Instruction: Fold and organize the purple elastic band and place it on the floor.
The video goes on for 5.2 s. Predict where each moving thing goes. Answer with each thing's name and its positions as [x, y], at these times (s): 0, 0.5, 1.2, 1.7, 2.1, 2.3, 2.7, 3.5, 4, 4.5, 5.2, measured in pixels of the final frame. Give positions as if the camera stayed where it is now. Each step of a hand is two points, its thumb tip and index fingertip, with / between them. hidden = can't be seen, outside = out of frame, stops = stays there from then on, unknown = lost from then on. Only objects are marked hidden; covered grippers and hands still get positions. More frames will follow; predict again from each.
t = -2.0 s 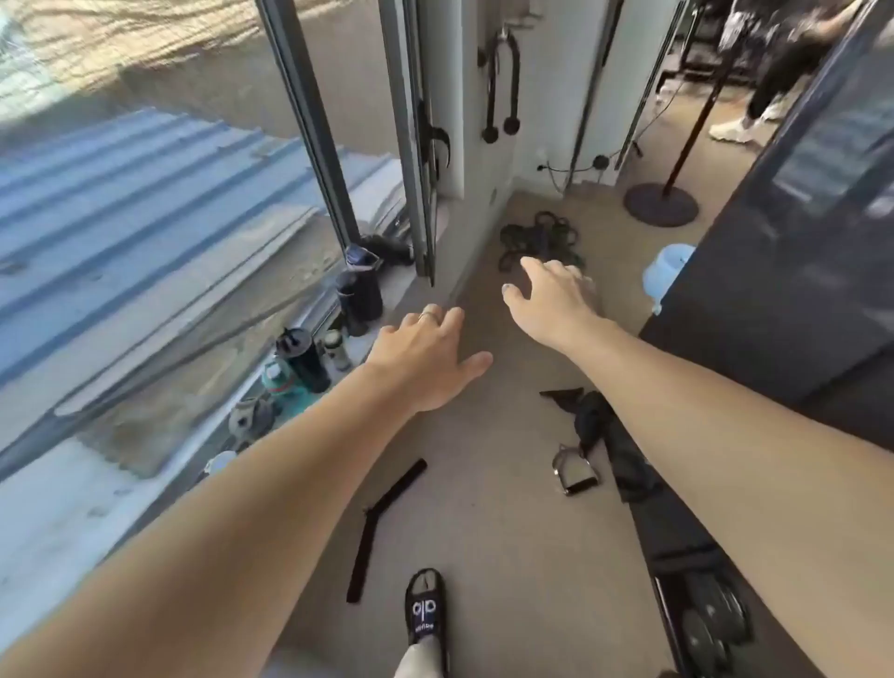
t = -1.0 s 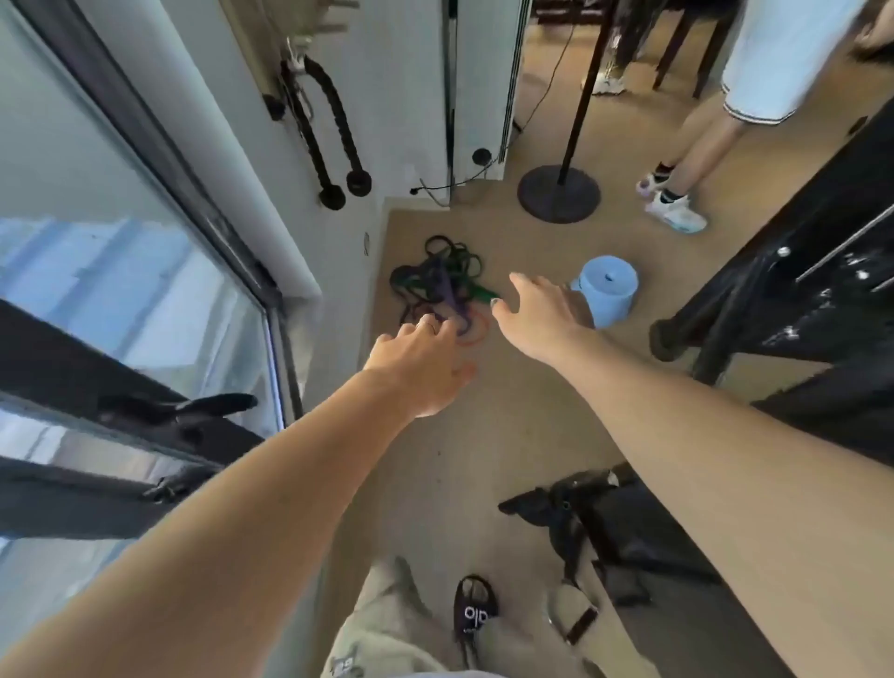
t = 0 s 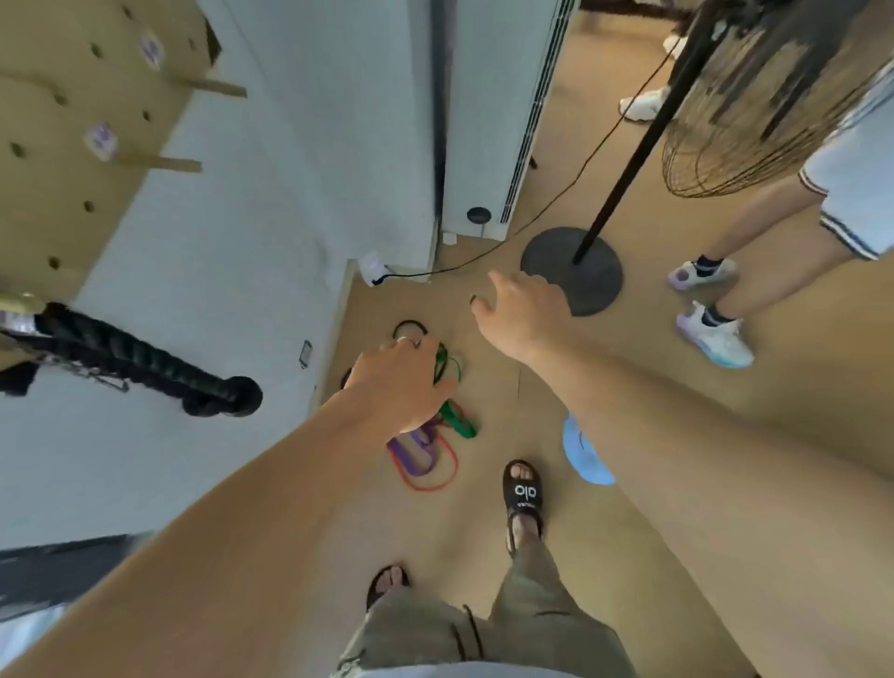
purple elastic band: [413, 450] [413, 450] [413, 450] [413, 450] [419, 415] [422, 413] [437, 408] [438, 397] [429, 402] [428, 393] [440, 398]
left hand: [452, 374]/[431, 344] [438, 293]/[412, 281] [399, 354]/[381, 359] [427, 420]/[412, 426] [431, 419]/[413, 423] [436, 419]/[417, 424] [446, 412]/[416, 411] [445, 393]/[418, 400] [435, 404]/[428, 414] [439, 402]/[430, 404] [446, 396]/[430, 393]
right hand: [479, 294]/[493, 275] [435, 244]/[449, 244] [403, 328]/[394, 323] [427, 406]/[407, 408] [422, 403]/[408, 409] [429, 410]/[418, 410] [421, 412]/[431, 407] [423, 401]/[431, 388] [418, 393]/[415, 385] [413, 376]/[406, 371] [420, 397]/[420, 395]

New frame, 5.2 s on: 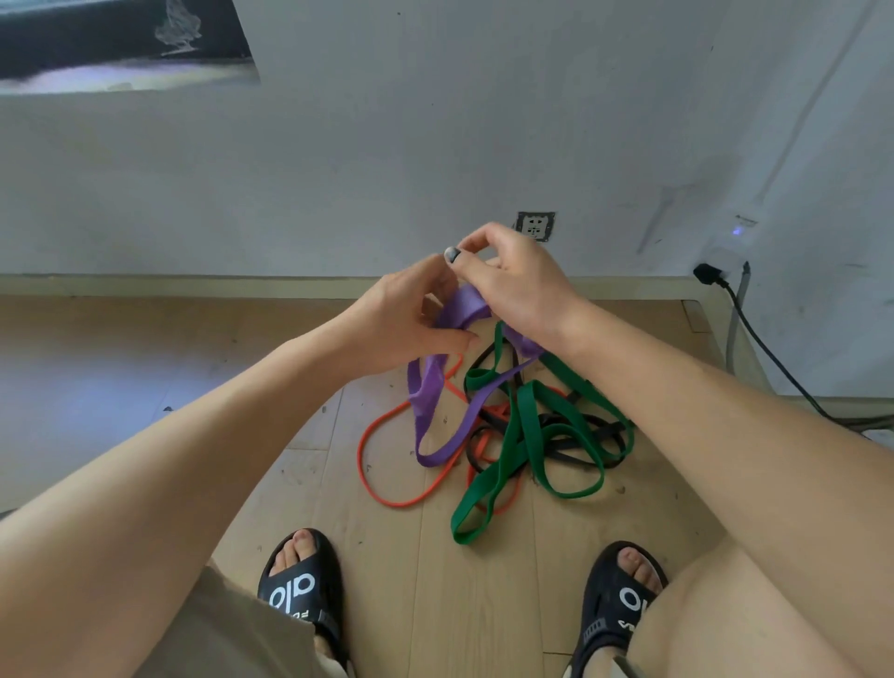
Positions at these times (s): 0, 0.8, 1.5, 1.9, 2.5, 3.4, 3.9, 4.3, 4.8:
purple elastic band: [458, 315] [462, 285] [461, 358] [471, 317] [451, 286] [466, 278] [466, 320] [468, 320] [479, 270]
left hand: [472, 343]/[469, 296] [414, 329]/[426, 315] [425, 320]/[436, 304] [474, 356]/[481, 310] [423, 302]/[407, 298] [452, 335]/[407, 307] [446, 313]/[442, 296] [460, 331]/[447, 315] [440, 327]/[419, 307]
right hand: [447, 248]/[455, 260] [505, 244]/[517, 278] [430, 285]/[432, 330] [446, 265]/[451, 262] [473, 289]/[473, 273] [464, 220]/[513, 231] [437, 252]/[421, 264] [424, 247]/[439, 241] [500, 216]/[518, 209]

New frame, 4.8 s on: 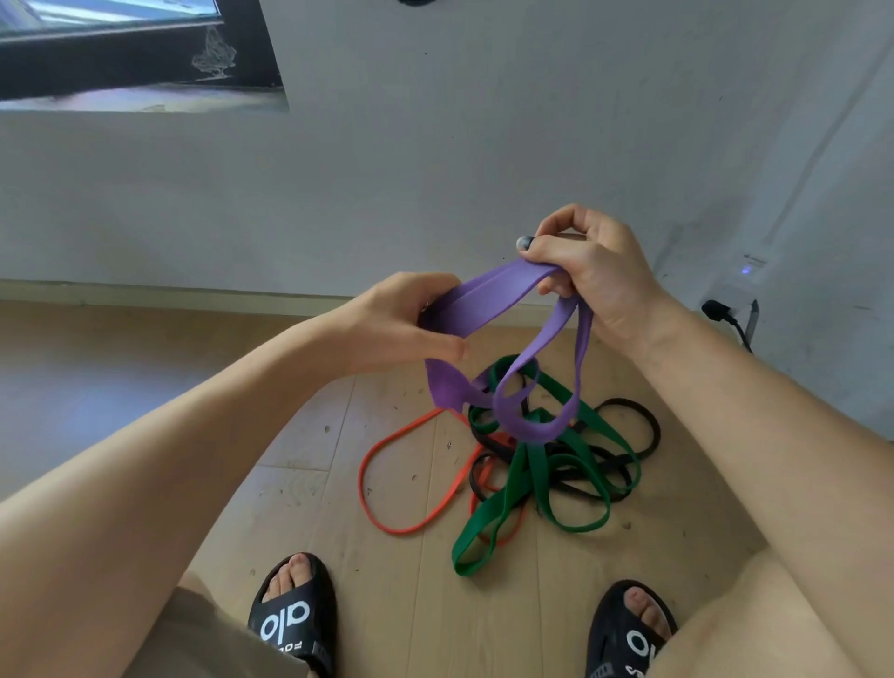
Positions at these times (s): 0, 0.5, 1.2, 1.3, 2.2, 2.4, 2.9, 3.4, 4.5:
purple elastic band: [492, 296] [477, 325] [499, 301] [490, 287] [456, 358] [481, 329] [473, 307] [452, 313] [472, 296]
left hand: [461, 352]/[440, 331] [463, 347]/[476, 329] [494, 354]/[456, 331] [480, 324]/[433, 311] [488, 319]/[473, 314] [491, 354]/[457, 342] [497, 338]/[480, 330] [466, 339]/[455, 335] [456, 339]/[422, 333]
right hand: [524, 246]/[541, 240] [478, 234]/[466, 284] [487, 211]/[510, 231] [514, 206]/[533, 229] [450, 255]/[489, 290] [471, 225]/[515, 254] [473, 265]/[484, 315] [450, 280]/[473, 318] [498, 270]/[532, 302]

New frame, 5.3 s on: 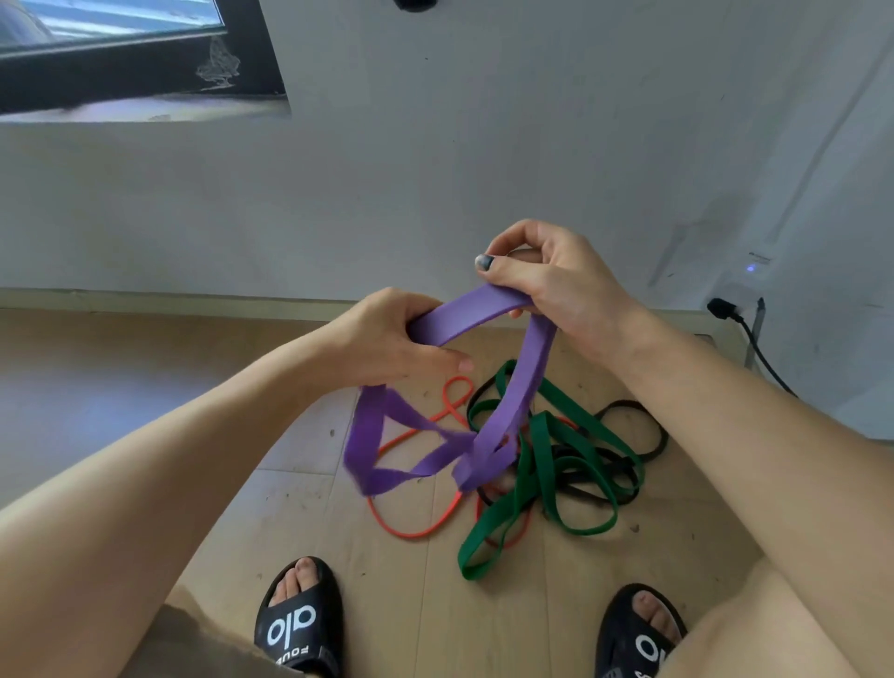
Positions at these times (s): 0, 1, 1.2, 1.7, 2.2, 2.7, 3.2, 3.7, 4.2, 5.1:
purple elastic band: [475, 315] [467, 339] [473, 314] [469, 393] [475, 360] [479, 352] [494, 341] [516, 338] [514, 342] [484, 350]
left hand: [469, 359]/[434, 351] [471, 380]/[461, 359] [441, 372]/[403, 358] [465, 385]/[437, 371] [460, 377]/[445, 363] [427, 373]/[394, 354] [393, 395]/[384, 392] [354, 388]/[365, 379] [361, 384]/[346, 334] [377, 423]/[365, 412]
right hand: [476, 263]/[489, 264] [450, 290]/[492, 327] [491, 259]/[531, 299] [426, 324]/[462, 348] [436, 319]/[451, 355] [454, 306]/[483, 344] [478, 281]/[516, 309] [516, 272]/[541, 304] [494, 292]/[524, 316] [520, 355]/[500, 320]

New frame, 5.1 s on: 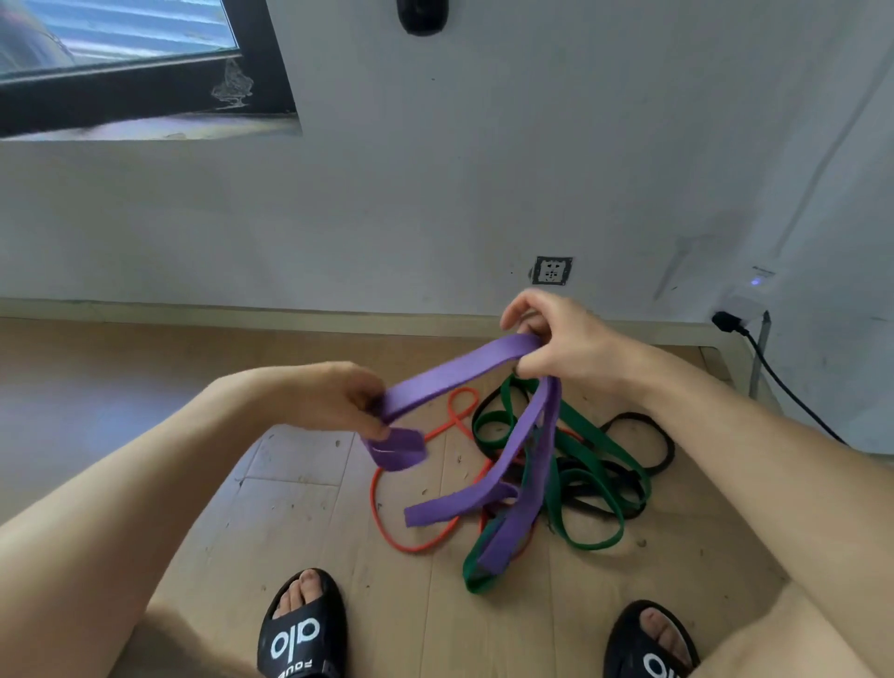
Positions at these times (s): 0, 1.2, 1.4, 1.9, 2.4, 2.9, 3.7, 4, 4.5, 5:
purple elastic band: [489, 363] [454, 355] [447, 348] [455, 356] [465, 326] [465, 330] [470, 361] [474, 365] [472, 340] [451, 370]
left hand: [383, 435]/[371, 424] [431, 374]/[421, 360] [398, 364]/[389, 362] [422, 371]/[425, 354] [439, 390]/[428, 366] [457, 391]/[441, 363] [500, 360]/[497, 321] [514, 361]/[509, 330] [471, 395]/[454, 383] [409, 436]/[382, 420]
right hand: [525, 369]/[505, 333] [484, 402]/[469, 362] [488, 403]/[479, 362] [486, 401]/[468, 349] [485, 335]/[474, 291] [482, 339]/[463, 297] [467, 268]/[485, 250] [448, 252]/[478, 241] [527, 218]/[554, 214] [577, 246]/[602, 226]

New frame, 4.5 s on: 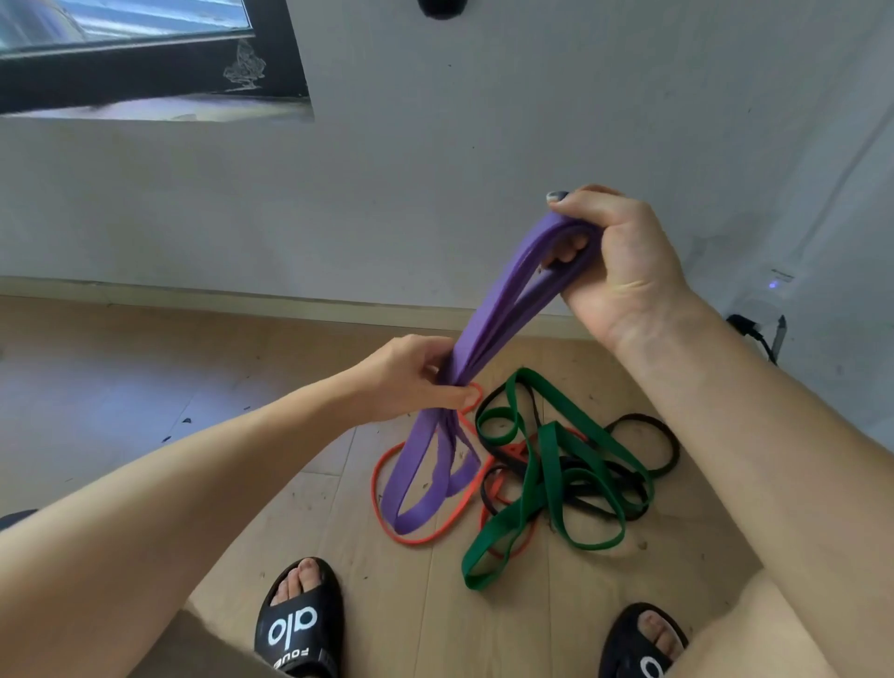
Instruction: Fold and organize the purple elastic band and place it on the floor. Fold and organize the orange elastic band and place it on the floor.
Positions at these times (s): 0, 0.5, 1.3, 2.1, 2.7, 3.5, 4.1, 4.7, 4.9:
purple elastic band: [482, 335] [458, 365] [335, 412] [289, 451] [273, 462] [263, 450] [263, 461] stops
orange elastic band: [433, 482] [433, 482] [433, 482] [433, 482] [433, 482] [433, 482] [433, 482] [433, 482] [418, 457]
left hand: [478, 392]/[461, 379] [413, 430]/[386, 413] [288, 437]/[277, 443] [272, 494]/[257, 474] [248, 494]/[245, 479] [248, 526]/[212, 502] [184, 542]/[186, 519] [319, 472]/[308, 426] [369, 455]/[352, 413]
right hand: [544, 212]/[573, 208] [593, 243]/[620, 223] [458, 413]/[475, 393] [365, 428]/[376, 402] [318, 456]/[307, 435] [327, 422]/[324, 410] [345, 412]/[337, 407] [400, 478]/[387, 462] [387, 435]/[386, 423]

